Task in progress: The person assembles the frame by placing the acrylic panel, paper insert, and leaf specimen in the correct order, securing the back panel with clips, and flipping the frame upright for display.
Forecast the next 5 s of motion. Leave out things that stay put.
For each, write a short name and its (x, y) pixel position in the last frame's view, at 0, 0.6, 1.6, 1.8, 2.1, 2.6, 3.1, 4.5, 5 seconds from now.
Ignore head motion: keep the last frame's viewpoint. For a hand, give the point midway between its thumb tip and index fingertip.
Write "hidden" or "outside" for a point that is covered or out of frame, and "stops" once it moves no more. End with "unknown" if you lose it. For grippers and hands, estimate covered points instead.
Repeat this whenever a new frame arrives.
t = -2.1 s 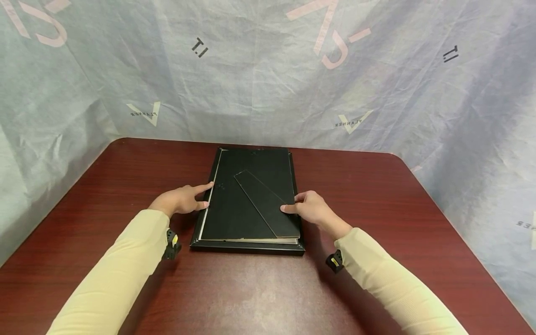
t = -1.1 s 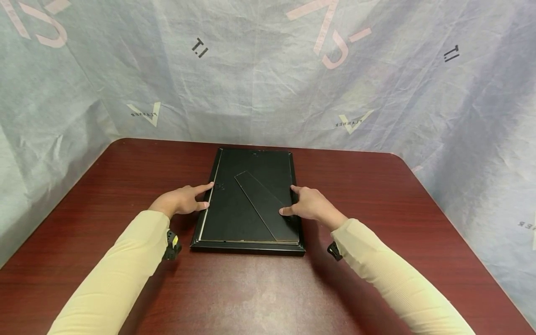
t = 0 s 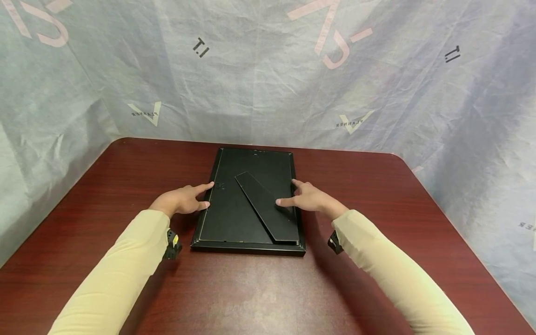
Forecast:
right hand: (289, 191) (289, 193) (287, 185) (286, 186) (284, 187) (287, 188) (290, 173) (273, 158) (271, 159)

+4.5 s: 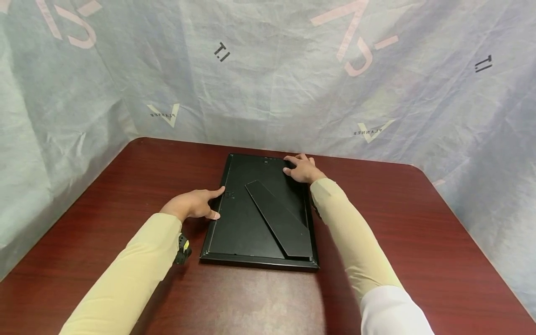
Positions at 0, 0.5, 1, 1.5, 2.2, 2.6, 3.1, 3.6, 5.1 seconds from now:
black back panel with stand: (264, 204) (264, 204) (263, 205) (264, 205) (263, 204) (264, 205) (264, 205) (263, 204) (280, 203)
black picture frame: (264, 207) (264, 207) (264, 207) (264, 207) hidden hidden (264, 206) (263, 206) (280, 205)
right hand: (287, 163) (286, 165) (282, 168) (282, 174) (289, 191) (293, 207) (293, 209) (297, 210) (319, 208)

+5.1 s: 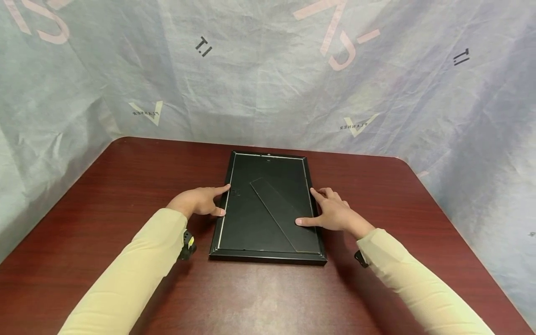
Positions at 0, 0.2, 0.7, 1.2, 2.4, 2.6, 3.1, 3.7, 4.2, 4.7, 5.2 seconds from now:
right hand: (307, 204) (309, 204) (305, 205) (295, 218) (265, 242) (265, 241) (265, 238) (262, 234) (261, 229) stops

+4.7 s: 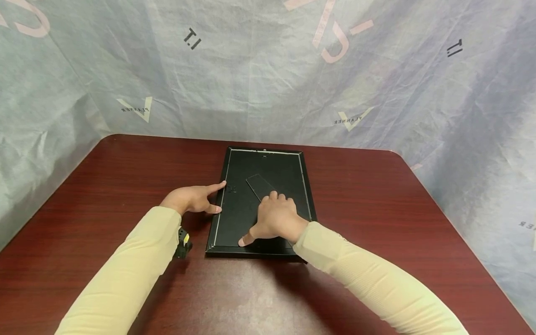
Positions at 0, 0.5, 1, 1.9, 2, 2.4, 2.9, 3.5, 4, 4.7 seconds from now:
right hand: (257, 225) (258, 224) (259, 224) (300, 206) (304, 211) (308, 217) (311, 218) (312, 212) (311, 204) (309, 203)

